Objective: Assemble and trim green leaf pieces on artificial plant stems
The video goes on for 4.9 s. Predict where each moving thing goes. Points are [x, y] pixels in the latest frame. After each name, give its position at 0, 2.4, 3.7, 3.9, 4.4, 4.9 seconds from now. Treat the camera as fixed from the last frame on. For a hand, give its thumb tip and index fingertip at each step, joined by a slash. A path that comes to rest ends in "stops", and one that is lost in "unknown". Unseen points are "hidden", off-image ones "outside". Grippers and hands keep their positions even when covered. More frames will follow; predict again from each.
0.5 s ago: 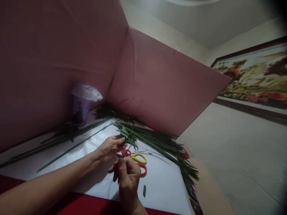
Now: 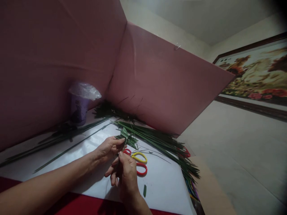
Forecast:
green leaf piece on thin stem: [128, 139] [129, 140] [130, 144] [131, 144] [128, 140] [127, 143]
left hand: [126, 140]/[123, 142] [127, 141]/[128, 142] [129, 146]/[130, 148] [129, 146]/[131, 148] [129, 142]/[127, 143] [127, 139]/[124, 145]
right hand: [122, 151]/[115, 163] [125, 153]/[116, 169] [128, 149]/[118, 162] [130, 147]/[120, 157] [126, 148]/[123, 157] [129, 148]/[126, 155]

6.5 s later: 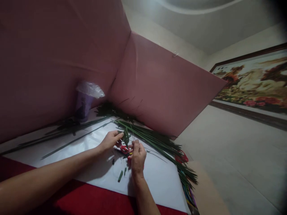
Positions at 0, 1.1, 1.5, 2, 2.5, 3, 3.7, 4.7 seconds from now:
green leaf piece on thin stem: [126, 138] [135, 139] [129, 141] [128, 141] [127, 142] [127, 143] [130, 150] [130, 151]
left hand: [126, 134]/[123, 139] [126, 134]/[122, 129] [129, 141]/[127, 144] [128, 139]/[126, 141] [129, 143]/[130, 143] [129, 148]/[129, 146] [126, 150]/[126, 151] [126, 152]/[126, 152]
right hand: [137, 140]/[132, 143] [136, 142]/[140, 141] [134, 142]/[134, 144] [134, 141]/[133, 146] [131, 143]/[129, 145] [131, 144]/[131, 148] [144, 139]/[143, 139] [138, 142]/[138, 147]

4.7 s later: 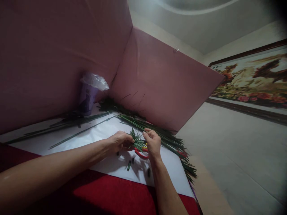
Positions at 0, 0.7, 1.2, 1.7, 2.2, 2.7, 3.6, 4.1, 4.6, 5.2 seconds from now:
green leaf piece on thin stem: [137, 141] [136, 140] [137, 140] [137, 139] [145, 135] [148, 135] [140, 136] [137, 138] [137, 138] [135, 134]
left hand: [133, 141]/[134, 141] [133, 141]/[134, 141] [134, 142]/[135, 141] [136, 140]/[136, 140] [136, 128]/[135, 134] [138, 134]/[136, 137] [140, 133]/[137, 139] [139, 139]/[136, 144] [139, 139]/[135, 143] [134, 130]/[134, 134]
right hand: [144, 132]/[145, 137] [139, 134]/[140, 138] [141, 134]/[142, 139] [141, 132]/[142, 137] [146, 131]/[145, 130] [146, 134]/[144, 133] [145, 130]/[144, 130] [142, 133]/[142, 138] [142, 132]/[142, 136] [140, 131]/[139, 135]

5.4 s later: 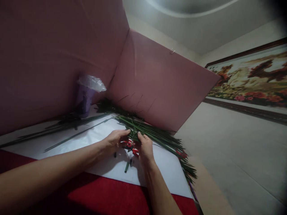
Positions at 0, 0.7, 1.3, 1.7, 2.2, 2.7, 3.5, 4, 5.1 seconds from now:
left hand: [132, 132]/[133, 136] [134, 134]/[131, 136] [131, 131]/[131, 134] [131, 130]/[132, 133] [132, 133]/[130, 134] [132, 133]/[129, 135] [133, 136]/[132, 138] [134, 138]/[132, 138] [134, 140]/[134, 141]

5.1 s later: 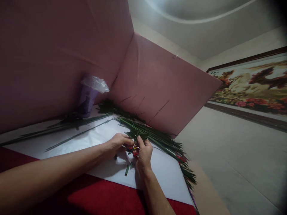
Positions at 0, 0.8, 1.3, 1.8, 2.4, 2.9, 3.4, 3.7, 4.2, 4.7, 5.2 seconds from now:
green leaf piece on thin stem: [135, 135] [134, 132] [135, 133] [134, 133] [133, 135] [136, 133] [135, 130] [131, 122] [130, 126] [131, 133] [133, 140]
scissors with red and yellow handles: [135, 152] [135, 152] [135, 152] [135, 152] [135, 152] [135, 152] [135, 152] [135, 152] [136, 154] [171, 157] [157, 161]
left hand: [136, 143]/[135, 143] [133, 135]/[130, 138] [133, 137]/[132, 139] [130, 134]/[130, 136] [130, 134]/[128, 137] [133, 137]/[132, 135] [130, 126]/[129, 129] [126, 119]/[124, 121] [129, 119]/[127, 122] [132, 124]/[130, 127] [134, 130]/[132, 134]
right hand: [139, 135]/[139, 141] [135, 136]/[133, 141] [135, 137]/[132, 139] [141, 134]/[134, 139] [136, 138]/[139, 138] [139, 137]/[142, 139] [144, 134]/[139, 136] [141, 141]/[139, 141] [142, 155]/[138, 145] [167, 160]/[164, 147] [155, 160]/[152, 157]

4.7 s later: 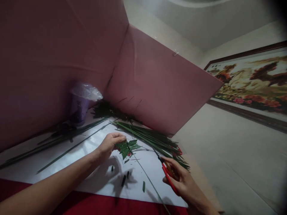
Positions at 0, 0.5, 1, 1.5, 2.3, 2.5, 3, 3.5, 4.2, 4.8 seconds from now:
green leaf piece on thin stem: [127, 148] [129, 154] [129, 158] [129, 158] [129, 160] [129, 161] [129, 155] [137, 151] [136, 151] [131, 155]
scissors with red and yellow handles: [167, 170] [153, 176] [151, 175] [151, 176] [150, 177] [151, 178] [151, 174] [153, 173] [153, 174] [164, 193]
left hand: [128, 138]/[126, 141] [130, 143]/[128, 148] [132, 146]/[130, 150] [132, 146]/[130, 150] [132, 148]/[130, 152] [132, 148]/[130, 152] [130, 142]/[133, 143] [136, 158]/[138, 150] [136, 153]/[136, 154] [134, 156]/[132, 157]
right hand: [163, 176]/[160, 160] [151, 178]/[148, 173] [147, 176]/[146, 177] [146, 177]/[145, 175] [146, 178]/[145, 179] [145, 179]/[146, 180] [144, 177]/[144, 171] [145, 172]/[146, 169] [146, 170]/[146, 173] [157, 199]/[156, 190]

